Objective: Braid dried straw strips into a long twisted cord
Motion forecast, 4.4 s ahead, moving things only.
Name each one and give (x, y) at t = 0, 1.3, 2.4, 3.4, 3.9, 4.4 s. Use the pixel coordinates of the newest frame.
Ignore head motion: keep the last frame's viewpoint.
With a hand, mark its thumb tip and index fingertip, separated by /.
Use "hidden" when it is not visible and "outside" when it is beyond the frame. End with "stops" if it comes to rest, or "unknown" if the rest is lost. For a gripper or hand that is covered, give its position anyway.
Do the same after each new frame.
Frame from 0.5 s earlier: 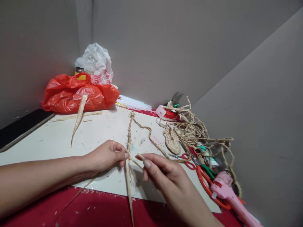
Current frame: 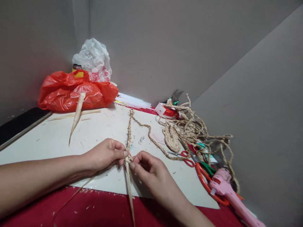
narrow straw strip: (133, 161) (149, 190) (150, 193) (158, 192) (159, 191) (165, 192)
left hand: (131, 153)/(123, 162) (134, 155)/(126, 162) (134, 155)/(125, 164) (132, 156)/(134, 159) (132, 154)/(133, 157) (133, 152)/(135, 157)
right hand: (132, 163)/(136, 169) (134, 154)/(128, 167) (129, 163)/(129, 168) (132, 165)/(129, 167) (131, 159)/(129, 168) (129, 158)/(134, 170)

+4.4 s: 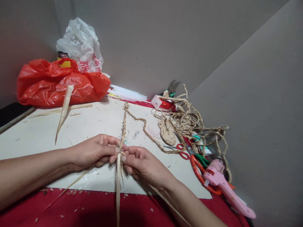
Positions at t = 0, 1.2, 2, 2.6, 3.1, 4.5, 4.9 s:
braided straw cord: (123, 136) (123, 137) (122, 136) (123, 136) (122, 136) (116, 137) (115, 136)
narrow straw strip: (156, 191) (141, 156) (160, 202) (149, 192) (159, 198) hidden hidden
left hand: (124, 149)/(126, 154) (122, 150)/(117, 151) (121, 149)/(117, 151) (122, 148)/(118, 150) (123, 151)/(118, 153) (118, 158)/(113, 156) (118, 156)/(112, 154)
right hand: (119, 156)/(125, 168) (140, 160)/(141, 158) (124, 160)/(123, 149) (123, 155)/(125, 146) (123, 161)/(122, 151) (112, 162)/(109, 176) (108, 164)/(109, 168)

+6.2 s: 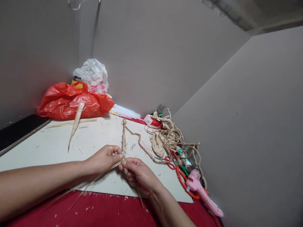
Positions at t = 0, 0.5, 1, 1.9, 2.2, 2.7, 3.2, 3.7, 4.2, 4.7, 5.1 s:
left hand: (127, 157)/(122, 161) (120, 164)/(123, 164) unknown
right hand: (121, 161)/(122, 170) (122, 162)/(125, 173) (121, 162)/(129, 173) (124, 164)/(123, 174) (124, 165)/(124, 174) (124, 168)/(130, 178) (127, 169)/(129, 179) (119, 171)/(115, 179) (129, 173)/(128, 181) (121, 163)/(126, 178) (123, 164)/(126, 178)

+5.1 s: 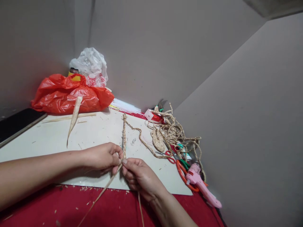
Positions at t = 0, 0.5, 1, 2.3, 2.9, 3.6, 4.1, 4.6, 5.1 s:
left hand: (125, 163)/(122, 164) (125, 155)/(115, 163) (125, 161)/(122, 169) (125, 162)/(124, 170) (121, 164)/(121, 171) (124, 166)/(121, 173) (127, 168)/(121, 174) (134, 167)/(126, 175) (125, 167)/(121, 172)
right hand: (124, 159)/(127, 173) (125, 158)/(128, 173) (124, 159)/(122, 171) (127, 161)/(127, 170) (123, 165)/(125, 174) (126, 167)/(128, 180) (118, 176)/(117, 189) (133, 160)/(128, 165) (123, 160)/(130, 175)

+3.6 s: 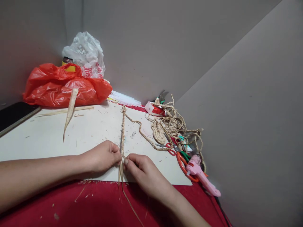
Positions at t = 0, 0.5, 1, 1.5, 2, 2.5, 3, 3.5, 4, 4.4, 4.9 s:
braided straw cord: (123, 139) (123, 139) (123, 139) (123, 138) (124, 138) (124, 139) (124, 139) (126, 138) (126, 132) (124, 132) (125, 135)
wide tapered straw strip: (70, 112) (70, 112) (70, 112) (70, 112) (70, 112) (68, 113) (68, 103) (90, 150) (106, 176) (114, 177) (122, 180)
left hand: (123, 159)/(119, 166) (125, 161)/(120, 167) (132, 161)/(124, 168) (124, 161)/(119, 166) (120, 158)/(115, 162) (75, 91)/(67, 95) (72, 96)/(72, 97) (115, 129)/(117, 122) (117, 157)/(124, 146) (120, 158)/(120, 155) (123, 165)/(122, 165)
right hand: (125, 160)/(127, 173) (117, 169)/(115, 182) (132, 153)/(127, 158) (122, 154)/(129, 169) (123, 153)/(132, 168) (124, 155)/(133, 167) (123, 155)/(132, 167) (125, 152)/(129, 167) (128, 150)/(137, 166) (124, 155)/(131, 167) (122, 155)/(128, 168)

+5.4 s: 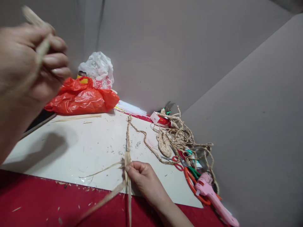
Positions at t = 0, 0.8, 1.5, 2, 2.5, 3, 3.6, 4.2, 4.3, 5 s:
wide tapered straw strip: (121, 187) (121, 192) (99, 175) (98, 181) (95, 181) (95, 182) (97, 184) (87, 206) (78, 213) (109, 220)
thin curved straw sliver: (40, 54) (59, 138) stops
left hand: (42, 29)/(63, 38) (128, 161)/(124, 168) (128, 145)/(128, 155) (131, 152)/(126, 155) (133, 160)/(128, 161) (128, 163)/(127, 165) (126, 164)/(125, 167) (125, 166)/(124, 170) (124, 169)/(124, 171) (124, 186)/(128, 179)
right hand: (125, 166)/(131, 178) (125, 165)/(128, 179) (131, 161)/(127, 170) (133, 160)/(128, 169) (132, 161)/(127, 170) (126, 167)/(129, 180) (124, 165)/(130, 181) (125, 166)/(129, 178) (125, 165)/(129, 178) (125, 167)/(130, 181)

